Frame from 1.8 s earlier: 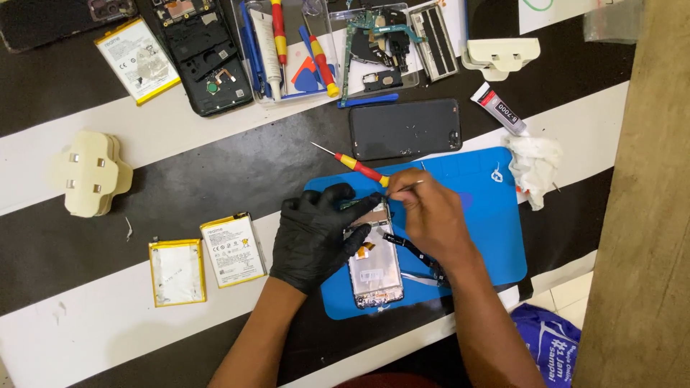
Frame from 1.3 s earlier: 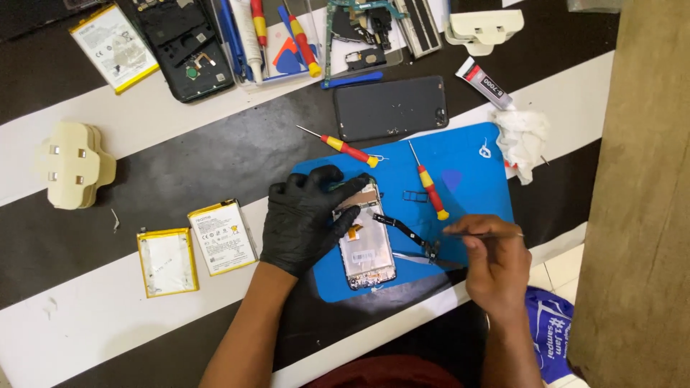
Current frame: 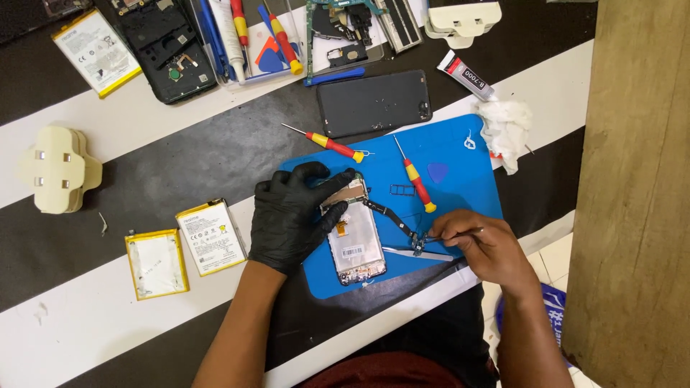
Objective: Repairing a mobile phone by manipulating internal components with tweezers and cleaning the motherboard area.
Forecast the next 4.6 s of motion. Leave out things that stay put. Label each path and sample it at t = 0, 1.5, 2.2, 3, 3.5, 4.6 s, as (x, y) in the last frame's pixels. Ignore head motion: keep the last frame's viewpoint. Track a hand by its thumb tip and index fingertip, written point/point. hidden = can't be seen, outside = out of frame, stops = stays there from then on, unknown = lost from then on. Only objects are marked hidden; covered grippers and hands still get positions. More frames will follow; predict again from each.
small circuit board with black flex cable: (418, 242) (391, 265) (392, 269) (390, 261) (394, 263) (387, 269)
dark pointed tweezers: (457, 234) (423, 258) (395, 211) (391, 201) (437, 258) (435, 244)
silver tweezers: (418, 254) (418, 254) (418, 254) (418, 254) (418, 254) (413, 234)
left hand: (346, 205)/(348, 175) (327, 195)/(336, 170) (340, 212)/(342, 207) (345, 224)/(342, 221) (347, 230)/(344, 228) (344, 224)/(344, 225)
right hand: (448, 233)/(441, 238) (418, 255)/(421, 249) (395, 207)/(392, 202) (385, 204)/(380, 199) (436, 259)/(436, 258) (435, 242)/(434, 235)

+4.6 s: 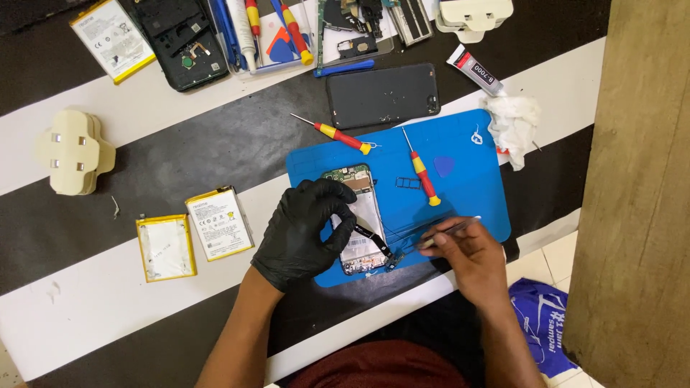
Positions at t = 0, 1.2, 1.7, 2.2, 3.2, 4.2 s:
small circuit board with black flex cable: (391, 260) (367, 262) (367, 260) (360, 263) (359, 265) (354, 266)
dark pointed tweezers: (440, 236) (417, 258) (438, 231) stops
left hand: (351, 212)/(350, 214) (353, 191)/(344, 187) (333, 181)/(331, 170) (335, 184)/(333, 174) (333, 185)/(333, 175) (335, 183)/(337, 180)
right hand: (440, 235)/(439, 227) (406, 267)/(407, 254) (417, 260)/(425, 254) (370, 275)/(369, 252) (380, 265)/(363, 250) (363, 270)/(351, 256)

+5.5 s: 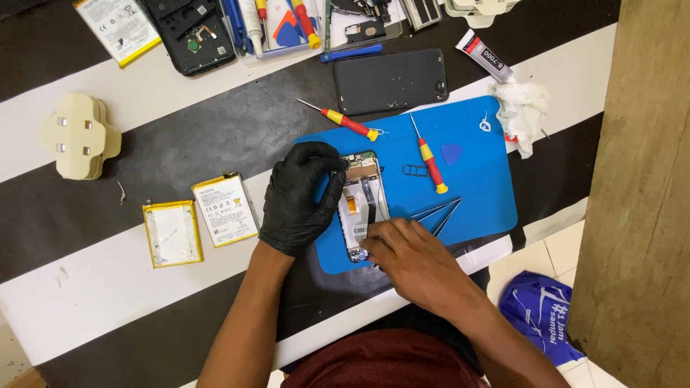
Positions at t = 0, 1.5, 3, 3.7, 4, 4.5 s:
opened smartphone chassis: (363, 207) (367, 185) stops
small circuit board with black flex cable: (361, 253) (374, 231) (372, 229) (371, 231) (372, 232) (362, 233)
blue silicone work mat: (408, 184) (411, 170) stops
left hand: (341, 170)/(343, 167) (343, 248)/(346, 210) (356, 237)/(355, 234) (356, 238)/(355, 235) (359, 239)/(356, 237) (344, 229)/(350, 221)
right hand: (366, 254)/(365, 245) (397, 241)/(398, 224) (389, 234)/(385, 228) (387, 234)/(382, 228) (386, 240)/(382, 232) (374, 242)/(366, 229)

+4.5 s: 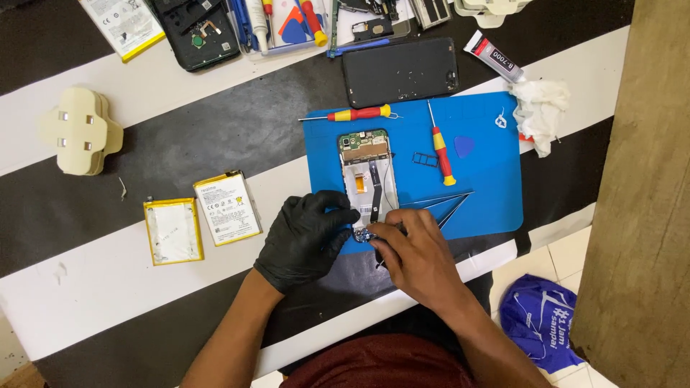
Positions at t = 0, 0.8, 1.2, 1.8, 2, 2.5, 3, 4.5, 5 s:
left hand: (346, 229)/(352, 222) (359, 239)/(363, 228) (359, 240)/(363, 226) (362, 242)/(365, 224) (361, 242)/(363, 226) (365, 244)/(363, 227) (366, 243)/(363, 229) (356, 236)/(366, 223) (358, 234)/(364, 219)

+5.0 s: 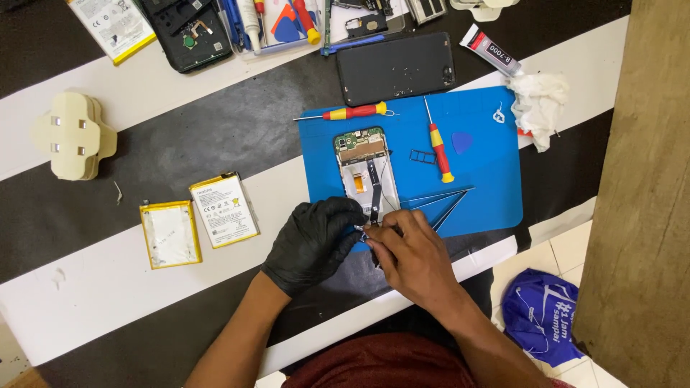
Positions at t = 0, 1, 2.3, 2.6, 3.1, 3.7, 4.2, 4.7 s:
dark pointed tweezers: (448, 210) (448, 210) (451, 228) (414, 249) (402, 252) (399, 256) (395, 259) (405, 248)
right hand: (372, 242)/(366, 234) (376, 242)/(371, 233) (435, 240)/(444, 238) (393, 246)/(398, 250) (379, 246)/(385, 254) (378, 244)/(387, 257) (377, 246)/(383, 253) (385, 236)/(386, 248)

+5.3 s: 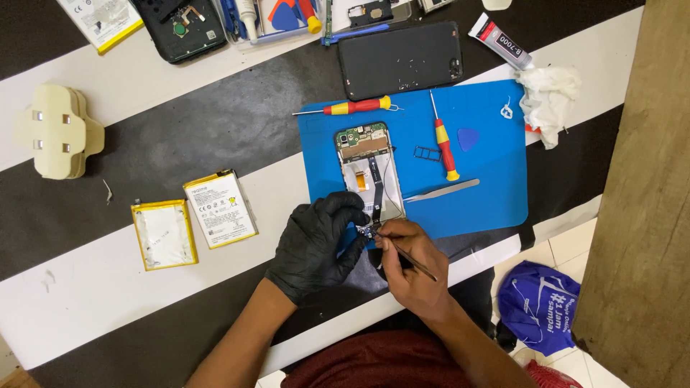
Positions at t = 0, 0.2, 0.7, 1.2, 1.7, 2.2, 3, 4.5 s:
dark pointed tweezers: (406, 255) (411, 254) (418, 250) (427, 251) (421, 249) (425, 247) (429, 246) (429, 258)
left hand: (360, 237)/(363, 223) (367, 235)/(365, 223) (373, 227)/(362, 222) (366, 226)/(363, 222) (362, 215)/(356, 215) (371, 224)/(365, 214) stops
right hand: (385, 237)/(387, 248) (387, 238)/(390, 249) (397, 234)/(399, 249) (405, 234)/(407, 249) (399, 233)/(401, 248) (404, 230)/(405, 244) (406, 231)/(408, 244) (410, 241)/(411, 254)

